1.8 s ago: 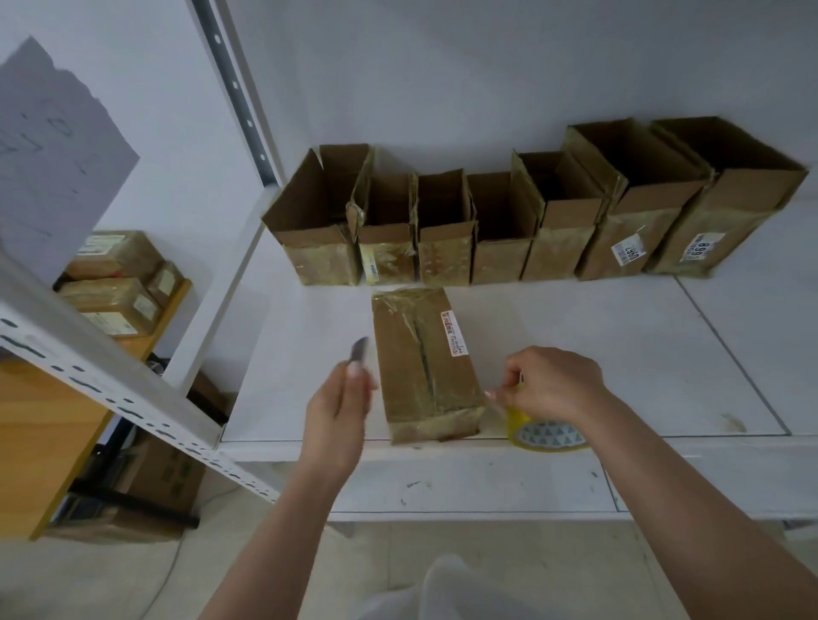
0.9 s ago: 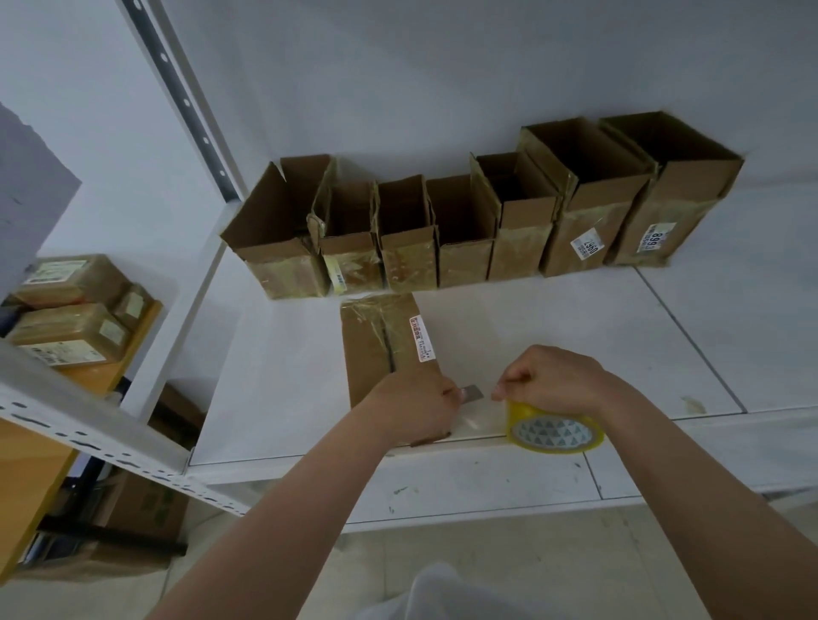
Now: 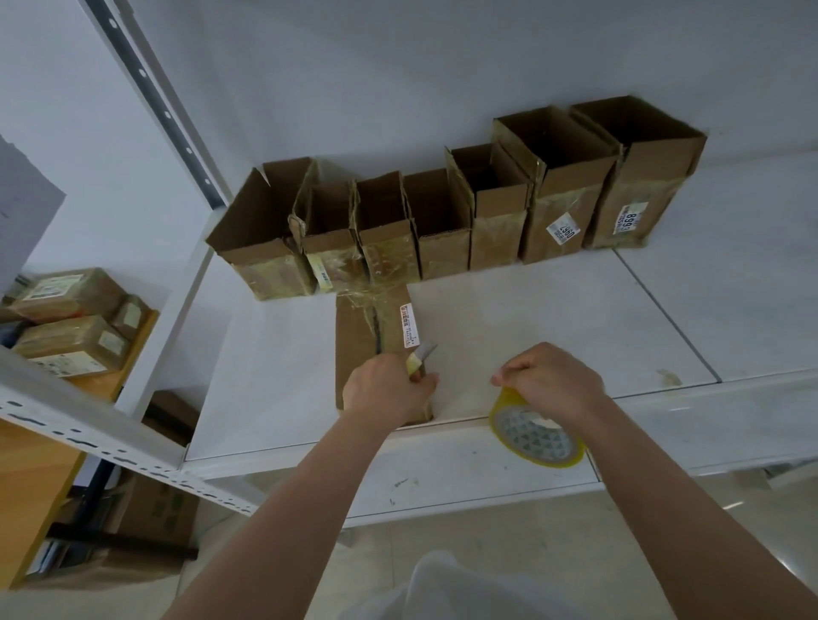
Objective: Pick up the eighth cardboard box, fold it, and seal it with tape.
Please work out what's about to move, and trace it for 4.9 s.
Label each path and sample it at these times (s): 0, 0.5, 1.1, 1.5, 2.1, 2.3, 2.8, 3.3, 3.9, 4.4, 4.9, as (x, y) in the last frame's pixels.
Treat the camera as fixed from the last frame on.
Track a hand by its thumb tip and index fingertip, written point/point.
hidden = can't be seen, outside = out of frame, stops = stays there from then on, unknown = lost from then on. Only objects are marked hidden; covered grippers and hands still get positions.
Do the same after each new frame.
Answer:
small brown cardboard box: (377, 345) (377, 345) (377, 345) (377, 345) (368, 350) (374, 352) (367, 342) (364, 342) (366, 331) (364, 322) (374, 332)
yellow tape roll: (536, 428) (552, 395) (472, 336) (473, 335) (436, 363) stops
yellow utility knife: (417, 362) (409, 338) (436, 335) (267, 335) (266, 409) stops
left hand: (432, 369)/(410, 389) (452, 330)/(429, 370) (471, 336)/(471, 354) (285, 323)/(303, 335) (378, 392)/(377, 356) (378, 409)/(379, 367) (329, 366)/(336, 333) (320, 315)/(345, 297) (324, 299)/(331, 292) (310, 307)/(323, 292) (346, 382)/(348, 365)
right hand: (492, 373)/(498, 386) (506, 330)/(493, 341) (480, 303)/(475, 283) (499, 323)/(501, 302) (385, 382)/(389, 361) (399, 405)/(393, 375) (396, 380)/(389, 342) (392, 339)/(381, 305) (412, 310)/(421, 283) (411, 293)/(403, 281) (398, 373)/(404, 357)

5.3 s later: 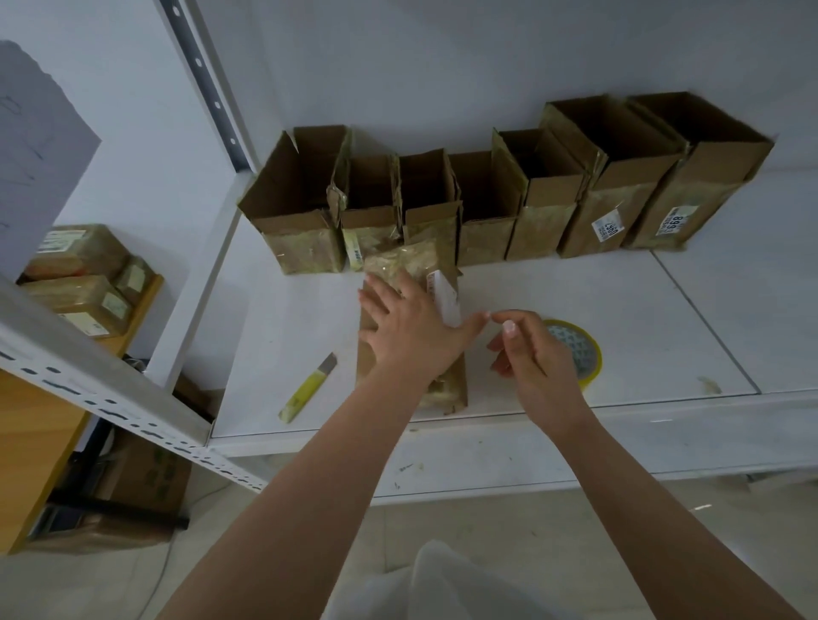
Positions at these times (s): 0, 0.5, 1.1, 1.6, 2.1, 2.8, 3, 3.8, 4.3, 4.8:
small brown cardboard box: (415, 330) (435, 328) (447, 318) (421, 365) (419, 364) (429, 353) (437, 351) (443, 344) (440, 347) (421, 340)
left hand: (485, 311)/(395, 271) (450, 318)/(393, 278) (382, 319)/(426, 250) (399, 363)/(402, 334) (419, 408)/(419, 364) (396, 303)/(428, 290) (421, 312)/(424, 301) (386, 281)/(404, 277) (403, 298)/(408, 289) (426, 369)/(426, 331)
right hand: (509, 323)/(491, 320) (551, 284)/(534, 282) (502, 295)/(490, 285) (461, 372)/(448, 350) (438, 406)/(446, 356) (462, 334)/(461, 293) (461, 331)/(460, 293) (510, 281)/(475, 255) (480, 299)/(468, 280) (456, 365)/(451, 331)

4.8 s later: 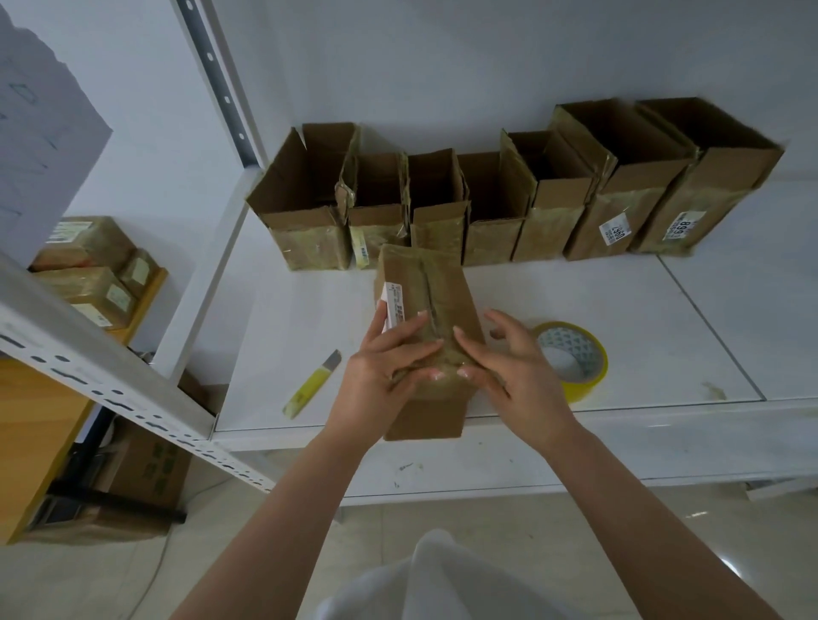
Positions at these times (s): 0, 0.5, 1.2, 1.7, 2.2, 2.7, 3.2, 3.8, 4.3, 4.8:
small brown cardboard box: (428, 339) (415, 355) (417, 345) (451, 303) (505, 297) (665, 254) outside outside (736, 215) (730, 205)
left hand: (433, 368)/(434, 329) (411, 387)/(413, 373) (445, 350)/(400, 303) (371, 317)/(389, 285) (442, 306)/(441, 274) (607, 257)/(598, 240) outside/(783, 244) (728, 161)/(721, 122) (699, 156)/(696, 158) (703, 158)/(704, 159)
right hand: (463, 364)/(458, 330) (430, 386)/(429, 352) (497, 378)/(485, 358) (488, 334)/(481, 330) (545, 310)/(541, 316) (697, 305)/(687, 310) outside outside (799, 239)/(780, 235) (782, 221)/(772, 220)

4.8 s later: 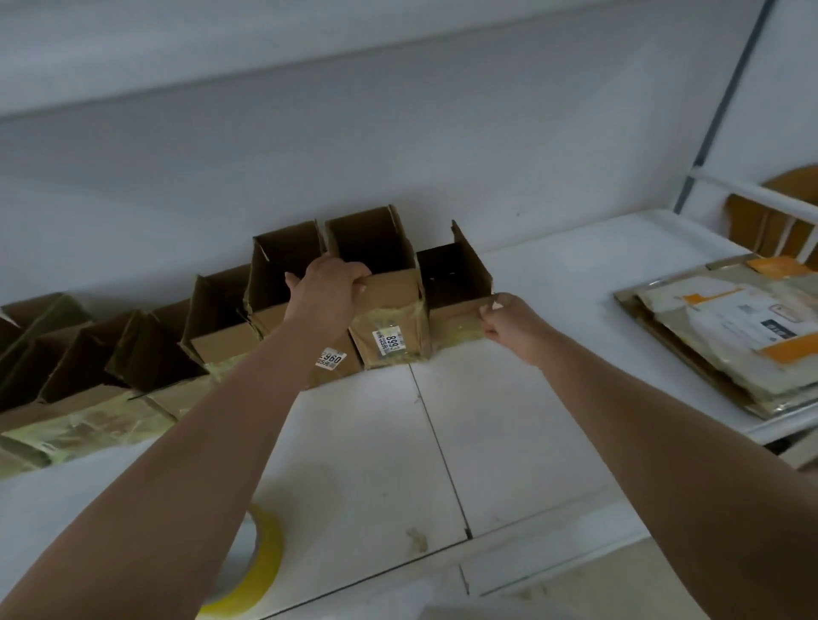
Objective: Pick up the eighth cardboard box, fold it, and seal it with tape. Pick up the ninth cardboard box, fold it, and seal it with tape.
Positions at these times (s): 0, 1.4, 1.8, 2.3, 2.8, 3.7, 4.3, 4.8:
cardboard box with orange and white patches: (741, 322) (785, 321) (755, 324) (770, 316) (785, 245) (574, 414) (264, 531) (70, 475)
left hand: (354, 278)/(367, 274) (770, 340)/(701, 310) (758, 373)/(667, 337) (756, 374)/(670, 335) (721, 277)/(663, 255) (483, 413)/(464, 403) (87, 587)/(82, 580) outside
right hand: (483, 308)/(489, 301) outside outside outside outside (656, 343)/(664, 361) (369, 419)/(404, 409) (188, 373)/(233, 350)

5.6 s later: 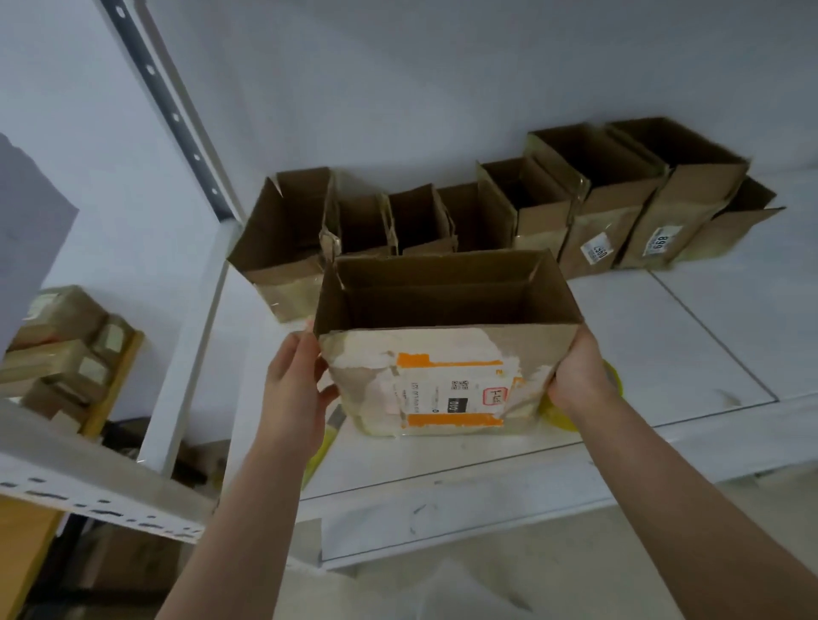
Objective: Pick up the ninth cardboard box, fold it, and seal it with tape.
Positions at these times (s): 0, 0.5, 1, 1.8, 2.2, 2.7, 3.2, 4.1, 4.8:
yellow tape roll: (588, 396) (588, 396) (588, 396) (588, 396) (588, 396) (609, 381) (432, 287) stops
cardboard box with orange and white patches: (445, 348) (443, 352) (445, 364) (435, 362) (438, 362) (438, 363) (443, 370) (430, 366) (430, 366)
left hand: (311, 329)/(335, 328) (346, 295)/(353, 281) (339, 323)/(352, 286) (313, 289)/(350, 282) (358, 310)/(353, 284) (356, 311)/(352, 284) (359, 308)/(356, 282) (351, 255)/(380, 265) (295, 306)/(325, 300)
right hand: (554, 298)/(532, 308) (532, 298)/(503, 292) (530, 302)/(519, 291) (530, 316)/(520, 290) (565, 323)/(562, 314) (603, 390)/(595, 378) (401, 254)/(408, 270) (394, 237)/(398, 257) (366, 246)/(401, 264)

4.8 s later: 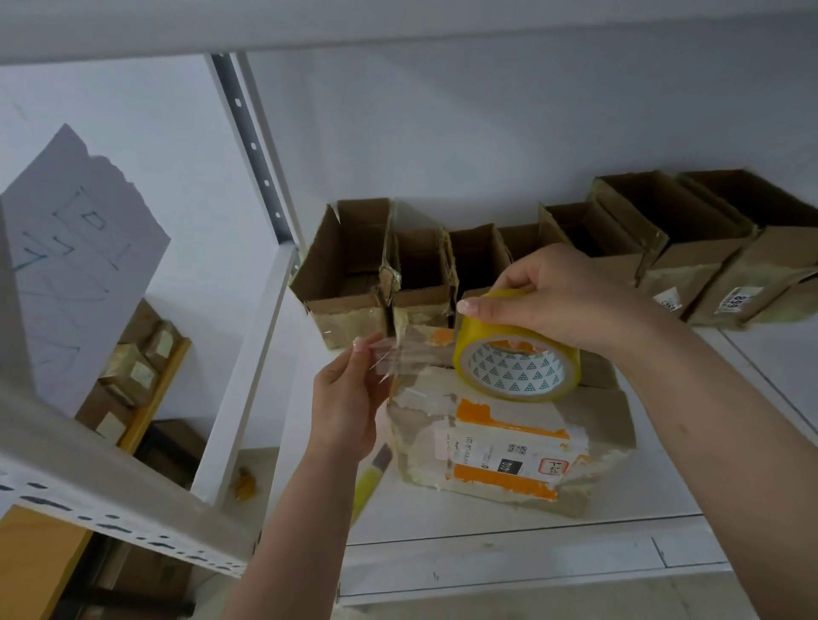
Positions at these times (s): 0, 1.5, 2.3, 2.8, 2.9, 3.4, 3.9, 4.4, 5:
yellow tape roll: (516, 348) (673, 389) (766, 483) (758, 490) (771, 496) (763, 499) (751, 488) (796, 490) outside
yellow utility knife: (369, 483) (369, 483) (369, 483) (375, 477) (376, 476) (381, 470) (368, 344) (644, 361) (670, 395)
left hand: (357, 344)/(386, 339) (513, 405)/(473, 320) (513, 404)/(470, 321) (609, 426)/(571, 346) (491, 360)/(465, 313) (381, 462)/(348, 479) (359, 346)/(355, 345) (627, 345)/(628, 389) (638, 375)/(622, 406)
right hand: (452, 301)/(479, 318) (572, 307)/(545, 326) (612, 382)/(633, 413) (611, 383)/(623, 409) (626, 388)/(625, 408) (624, 390)/(622, 408) (613, 379)/(623, 406) (669, 415)/(638, 410) (669, 407)/(656, 421)

